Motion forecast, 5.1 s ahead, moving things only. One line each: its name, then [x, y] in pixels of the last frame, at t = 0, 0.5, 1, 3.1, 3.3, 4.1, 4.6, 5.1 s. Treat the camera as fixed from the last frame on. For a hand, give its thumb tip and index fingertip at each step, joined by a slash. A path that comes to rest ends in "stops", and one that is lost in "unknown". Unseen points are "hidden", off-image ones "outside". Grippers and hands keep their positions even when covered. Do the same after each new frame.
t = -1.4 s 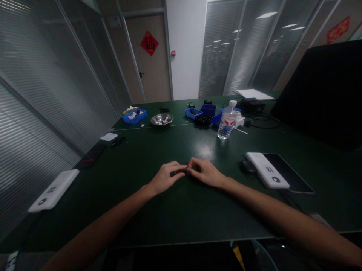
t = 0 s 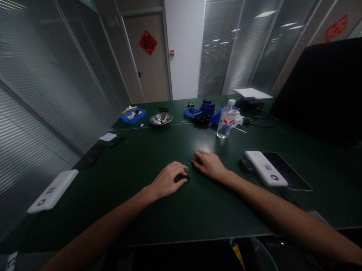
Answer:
small black plastic part: [182, 177] [157, 163] hidden hidden hidden hidden hidden hidden
left hand: [187, 182]/[188, 178] [159, 167]/[163, 161] unknown

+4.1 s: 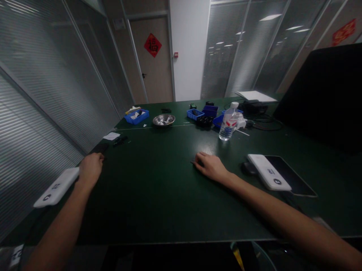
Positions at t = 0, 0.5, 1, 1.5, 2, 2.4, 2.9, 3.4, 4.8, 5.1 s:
small black screwdriver: [198, 163] [198, 164] [200, 164] [201, 165] [196, 168] [194, 169] [196, 171] [196, 172] [201, 161] [201, 161]
small black plastic part: hidden hidden [125, 152] [182, 172] [179, 170] [178, 170] [178, 171] [178, 174] [183, 169] [136, 159]
left hand: [102, 159]/[104, 159] [103, 159]/[103, 160] [126, 154]/[126, 153] [182, 174]/[185, 173] [183, 173]/[185, 170] [182, 172]/[184, 169] [183, 174]/[187, 168] [184, 175]/[189, 172] [187, 173]/[190, 170] [139, 162]/[141, 158]
right hand: [196, 164]/[197, 163] [196, 164]/[198, 163] [196, 160]/[196, 160] [201, 158]/[196, 155] [192, 168]/[194, 168] [191, 170]/[191, 169] [189, 174]/[189, 172] [191, 175]/[190, 175] [197, 162]/[197, 162] [197, 163]/[196, 163]

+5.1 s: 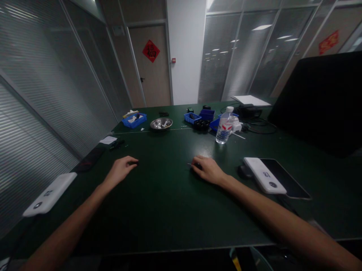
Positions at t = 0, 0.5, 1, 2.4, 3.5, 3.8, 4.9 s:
small black plastic part: [132, 164] [94, 167] [93, 167] hidden hidden hidden hidden
left hand: [136, 166]/[138, 162] [98, 167]/[99, 164] [97, 166]/[98, 164] [97, 166]/[100, 164] [97, 166]/[96, 166] [97, 166]/[96, 167] [100, 164]/[101, 165]

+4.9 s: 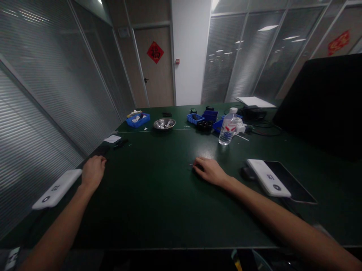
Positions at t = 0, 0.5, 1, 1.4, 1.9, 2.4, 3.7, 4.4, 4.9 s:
small black screwdriver: [199, 167] [199, 167] [199, 167] [198, 166] [199, 167] [197, 174] [195, 176] stops
small black plastic part: hidden hidden hidden [117, 161] [180, 177] [179, 175] [179, 178] stops
left hand: [106, 161]/[106, 162] [107, 162]/[107, 163] [107, 161]/[107, 163] [121, 162]/[122, 160] [185, 179]/[188, 179] [184, 180]/[185, 172] [184, 179]/[189, 175] [183, 177]/[189, 173] [184, 179]/[190, 176]
right hand: [195, 168]/[195, 168] [196, 168]/[195, 168] [196, 168]/[195, 168] [195, 168]/[194, 167] [195, 168]/[195, 168] [194, 177]/[193, 177] [191, 178]/[189, 178] stops

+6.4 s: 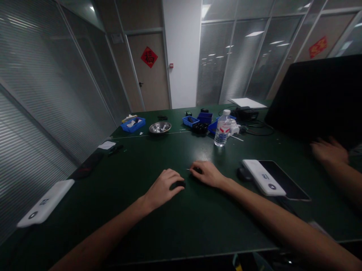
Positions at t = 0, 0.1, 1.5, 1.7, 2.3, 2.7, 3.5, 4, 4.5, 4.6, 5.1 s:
small black plastic part: [178, 184] [174, 181] [103, 169] [103, 169] hidden hidden hidden hidden hidden hidden hidden
left hand: [180, 185]/[184, 179] [178, 184]/[182, 181] [108, 170]/[108, 168] [108, 169]/[109, 168] [106, 169]/[108, 169] [106, 172]/[108, 171] [106, 170]/[107, 171] [116, 167]/[119, 167] [181, 180]/[184, 180] [181, 180]/[185, 178] [180, 178]/[180, 175]

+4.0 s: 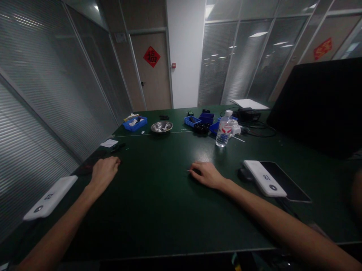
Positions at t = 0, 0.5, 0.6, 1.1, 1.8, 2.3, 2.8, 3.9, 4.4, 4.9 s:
small black screwdriver: [196, 171] [196, 171] [196, 171] [195, 172] [194, 175] [194, 174] [193, 173] [190, 178] stops
small black plastic part: hidden [180, 177] [180, 179] [177, 174] [173, 174] [173, 173] [175, 173] [175, 177] stops
left hand: [119, 164]/[121, 165] [183, 178]/[185, 178] [183, 178]/[187, 177] [181, 177]/[182, 174] [179, 178]/[178, 175] [179, 177]/[178, 175] [179, 177]/[182, 170] [181, 180]/[184, 177] stops
right hand: [192, 172]/[191, 173] [192, 173]/[192, 173] [192, 173]/[191, 173] [192, 174]/[190, 172] [191, 177]/[190, 177] [190, 177]/[189, 177] [189, 175]/[188, 174] [187, 180]/[185, 178] stops

